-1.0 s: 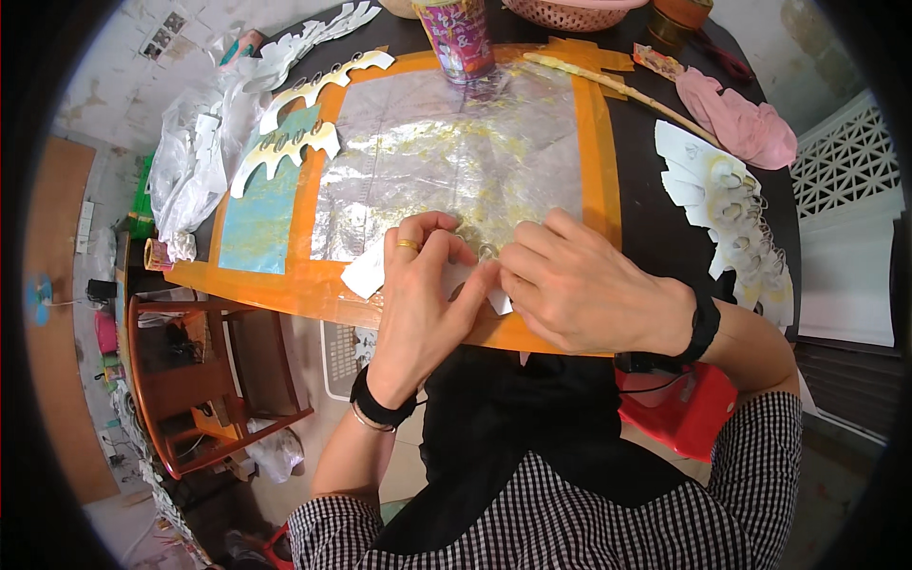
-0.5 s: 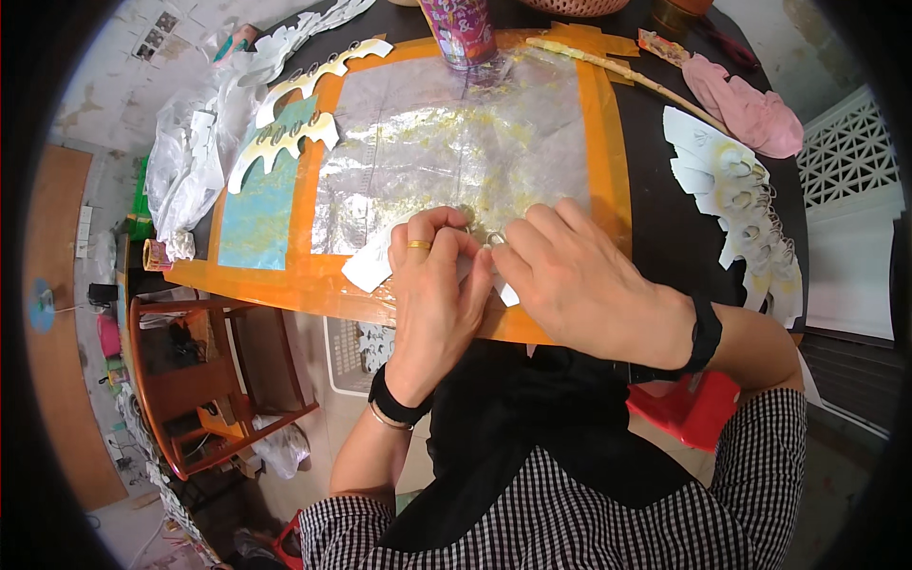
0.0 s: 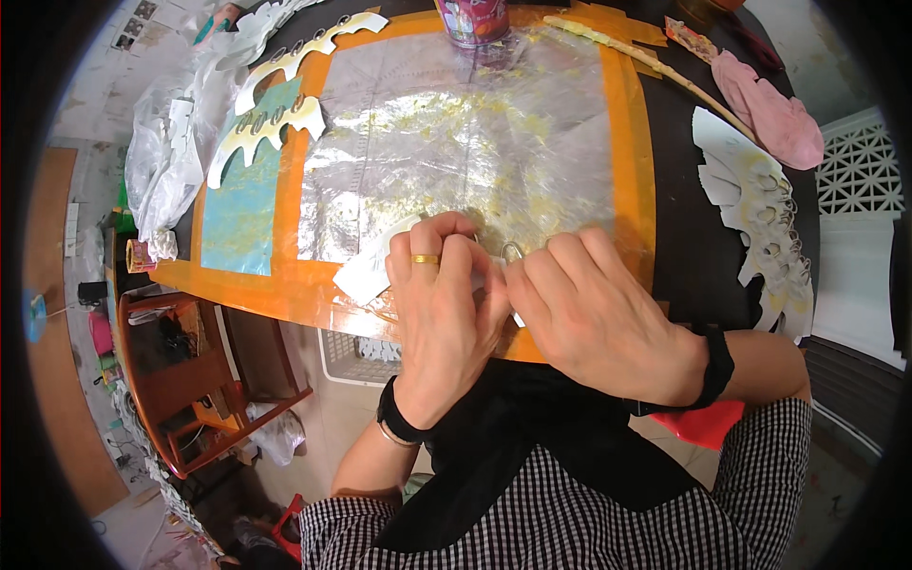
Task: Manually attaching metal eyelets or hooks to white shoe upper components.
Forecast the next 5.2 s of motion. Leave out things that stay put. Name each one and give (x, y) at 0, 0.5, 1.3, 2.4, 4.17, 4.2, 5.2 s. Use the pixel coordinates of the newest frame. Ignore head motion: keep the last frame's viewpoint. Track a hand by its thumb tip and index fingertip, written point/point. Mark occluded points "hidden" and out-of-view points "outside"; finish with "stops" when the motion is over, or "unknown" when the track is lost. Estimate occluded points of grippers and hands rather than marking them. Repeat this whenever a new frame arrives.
white shoe upper piece with metal loops: (484, 271) (483, 269) (487, 265) (488, 266) (486, 288) (494, 271) (505, 216)
left hand: (491, 271)/(477, 267) (485, 276)/(479, 264) (482, 303)/(498, 279) (526, 342)/(504, 290) (370, 286)/(268, 119) (296, 310)/(203, 131) (491, 212)/(522, 229)
right hand: (538, 301)/(548, 288) (546, 303)/(547, 290) (559, 290)/(560, 286) (552, 297)/(555, 270) (548, 283)/(562, 259) (554, 269)/(569, 249) (538, 282)/(569, 267)

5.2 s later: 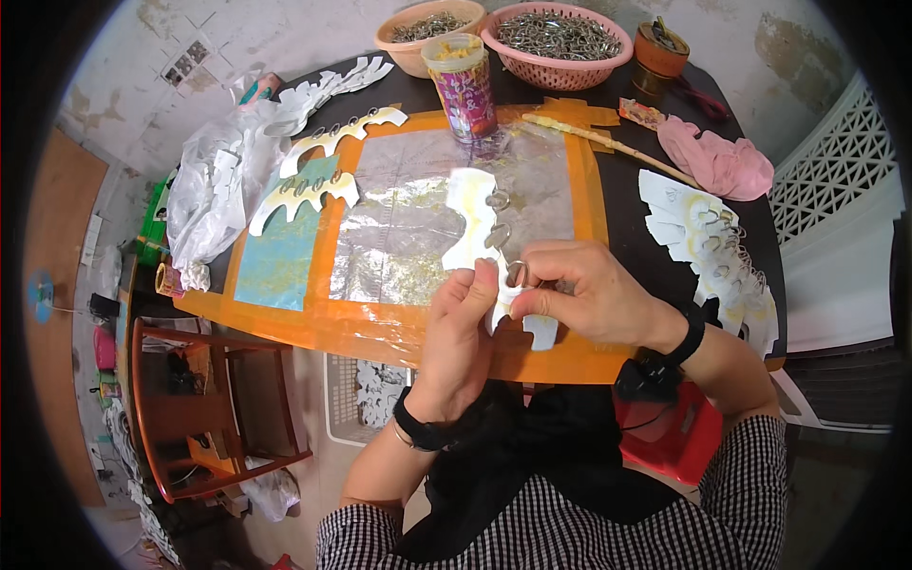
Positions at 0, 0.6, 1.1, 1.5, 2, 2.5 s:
white shoe upper piece with metal loops: (489, 264) (487, 270) (493, 281) (517, 284) (491, 281) (495, 266)
left hand: (478, 260)/(502, 275) (503, 291)/(503, 284) (526, 305)/(520, 274) (533, 325)/(526, 289) (465, 242)/(483, 244) (511, 297)/(503, 261)
right hand: (513, 310)/(538, 301) (525, 276)/(518, 280) (518, 285)/(523, 292) (525, 243)/(534, 263) (529, 284)/(525, 292) (526, 269)/(524, 270)

